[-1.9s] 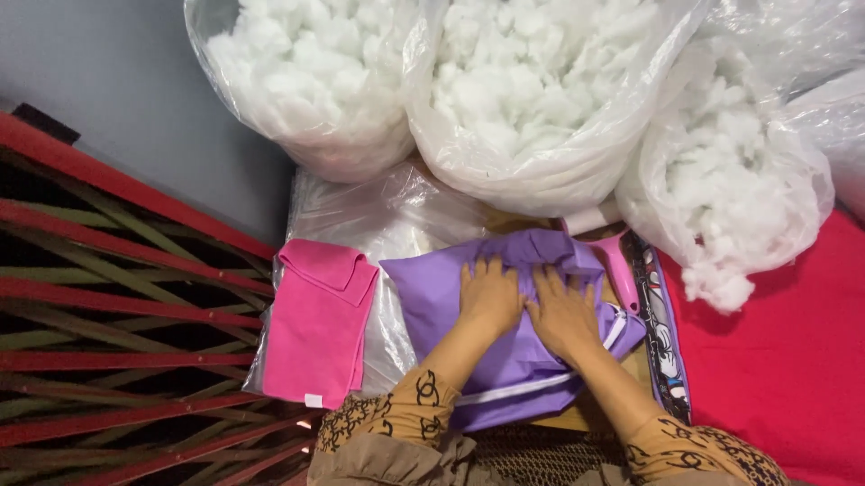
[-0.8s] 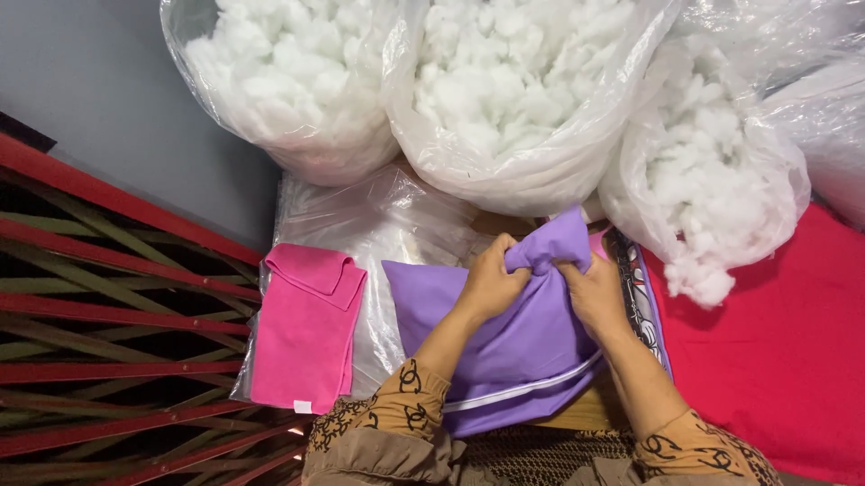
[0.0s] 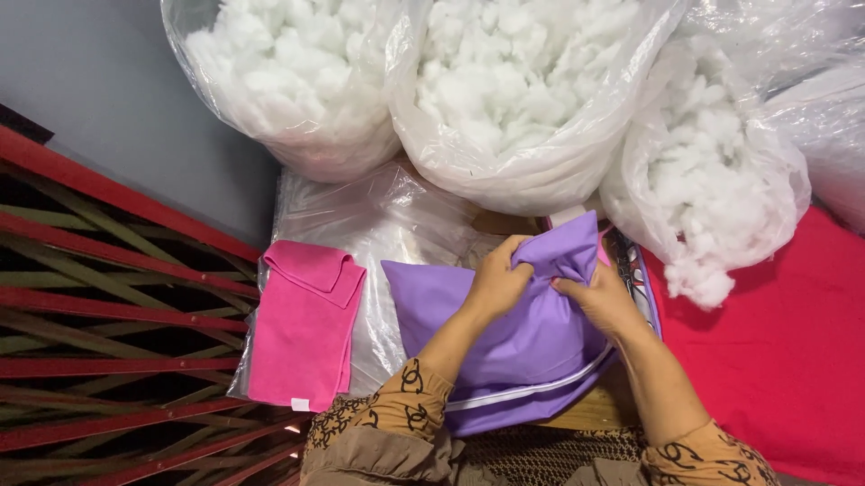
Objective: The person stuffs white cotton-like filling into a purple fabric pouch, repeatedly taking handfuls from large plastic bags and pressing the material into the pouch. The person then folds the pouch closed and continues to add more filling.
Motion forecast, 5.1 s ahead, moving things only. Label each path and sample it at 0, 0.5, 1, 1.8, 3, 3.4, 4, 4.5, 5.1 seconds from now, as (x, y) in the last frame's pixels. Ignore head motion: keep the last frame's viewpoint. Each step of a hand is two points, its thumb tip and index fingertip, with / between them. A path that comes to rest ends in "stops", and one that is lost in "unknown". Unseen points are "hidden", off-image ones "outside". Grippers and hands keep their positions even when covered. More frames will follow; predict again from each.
purple fabric pouch: (511, 328) (511, 330) (503, 321) (500, 312) (497, 310) (515, 328) (524, 355) (521, 328) (528, 312)
left hand: (527, 267)/(537, 240) (533, 263)/(532, 228) (393, 277)/(373, 257) (437, 281)/(432, 281) (462, 431)/(438, 364) (393, 350)/(398, 339) (357, 272)/(351, 269) (401, 270)/(396, 280) (392, 267)/(387, 274)
right hand: (553, 285)/(555, 254) (567, 265)/(574, 239) (506, 300)/(502, 275) (437, 267)/(445, 260) (603, 362)/(590, 323) (650, 287)/(633, 266) (685, 266)/(684, 280) (630, 312)/(628, 298) (673, 274)/(660, 265)

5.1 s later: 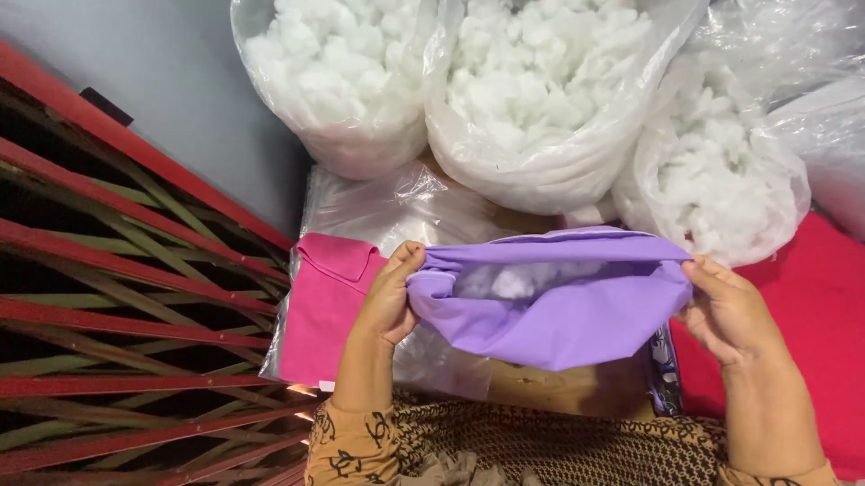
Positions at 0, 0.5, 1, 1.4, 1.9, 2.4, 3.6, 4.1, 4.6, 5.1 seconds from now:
purple fabric pouch: (547, 297) (549, 292) (546, 298) (542, 289) (525, 295) (532, 293) (529, 305) stops
left hand: (424, 250)/(419, 256) (393, 237)/(390, 242) (438, 300)/(426, 262) (413, 271)/(425, 271) (397, 268)/(404, 247) (399, 290)/(415, 263) (434, 332)/(443, 277) (431, 320)/(438, 271) (466, 330)/(454, 284) (513, 309)/(516, 278)
right hand: (684, 266)/(671, 259) (711, 272)/(690, 246) (688, 266)/(681, 271) (672, 255)/(656, 243) (646, 271)/(630, 275) (651, 266)/(655, 252) (611, 314)/(611, 263) (619, 307)/(618, 253) (610, 317)/(610, 267) (532, 311)/(522, 276)

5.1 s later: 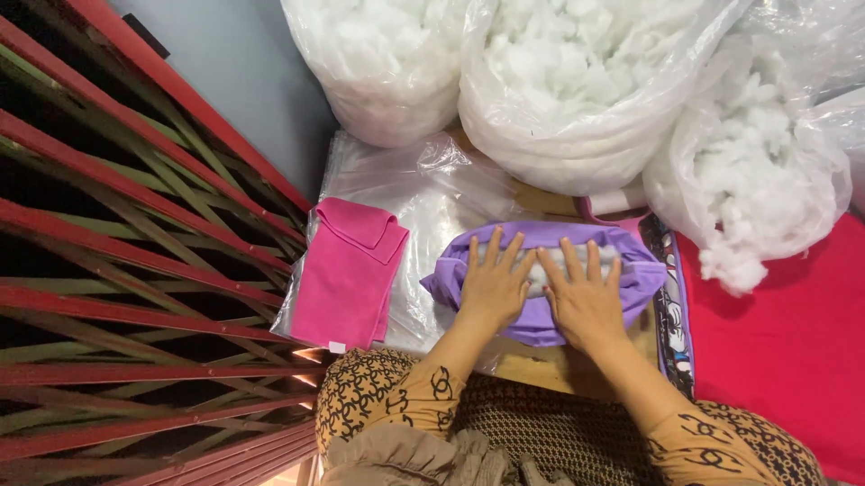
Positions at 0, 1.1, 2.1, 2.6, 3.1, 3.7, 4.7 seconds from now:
handful of white filling: hidden hidden (544, 106) (593, 29) (601, 93) (552, 260) (550, 254)
left hand: (529, 283)/(534, 254) (530, 270)/(530, 235) (521, 126)/(524, 117) (561, 46)/(576, 27) (594, 97)/(579, 63) (522, 216)/(569, 232) (547, 233)/(543, 212)
right hand: (548, 287)/(540, 252) (538, 276)/(544, 240) (548, 163)/(536, 109) (626, 39)/(613, 17) (599, 107)/(614, 74) (563, 268)/(563, 252) (578, 256)/(581, 228)

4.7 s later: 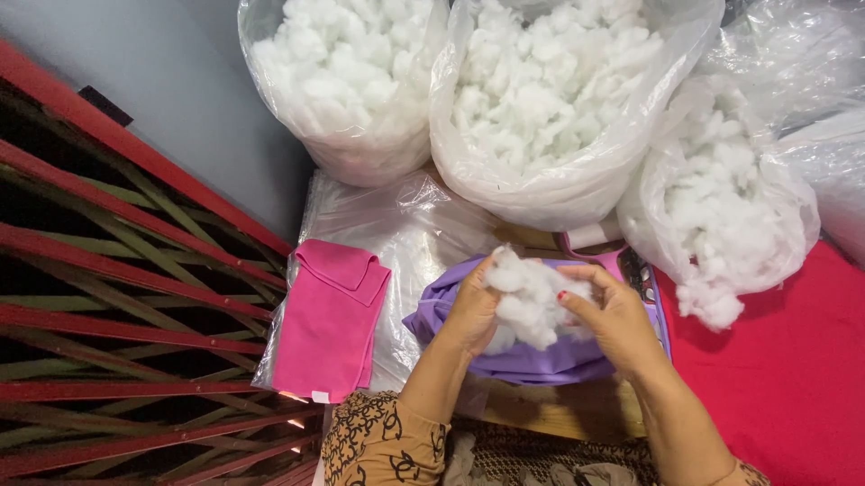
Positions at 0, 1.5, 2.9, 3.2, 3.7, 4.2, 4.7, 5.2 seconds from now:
handful of white filling: (531, 296) (532, 304) (519, 311) (524, 300) (526, 308) (516, 309) (522, 308) (504, 297)
left hand: (526, 275)/(522, 254) (523, 310)/(526, 267) (512, 318)/(533, 255) (503, 311)/(517, 243) (528, 291)/(526, 271) (509, 291)/(507, 281) (512, 296)/(517, 285) (485, 250)/(489, 248)
right hand: (558, 297)/(561, 268) (559, 288)/(553, 262) (538, 304)/(538, 283) (570, 287)/(568, 269) (563, 301)/(567, 258) (550, 310)/(533, 278) (556, 300)/(553, 264) (558, 340)/(546, 322)

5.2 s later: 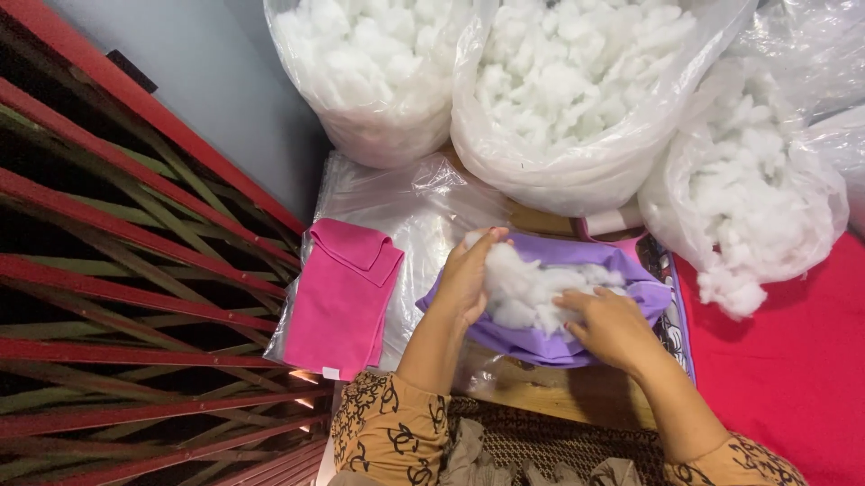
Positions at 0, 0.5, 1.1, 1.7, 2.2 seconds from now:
handful of white filling: (518, 281) (549, 275) (556, 265) (551, 286) (541, 289)
left hand: (501, 231)/(504, 230) (542, 273)/(541, 245) (547, 263)/(542, 251) (547, 306)/(555, 288) (508, 290)/(518, 280)
right hand: (571, 325)/(559, 308) (561, 283)/(555, 264) (564, 288)/(577, 241) (558, 291)/(553, 271) (574, 329)/(550, 304)

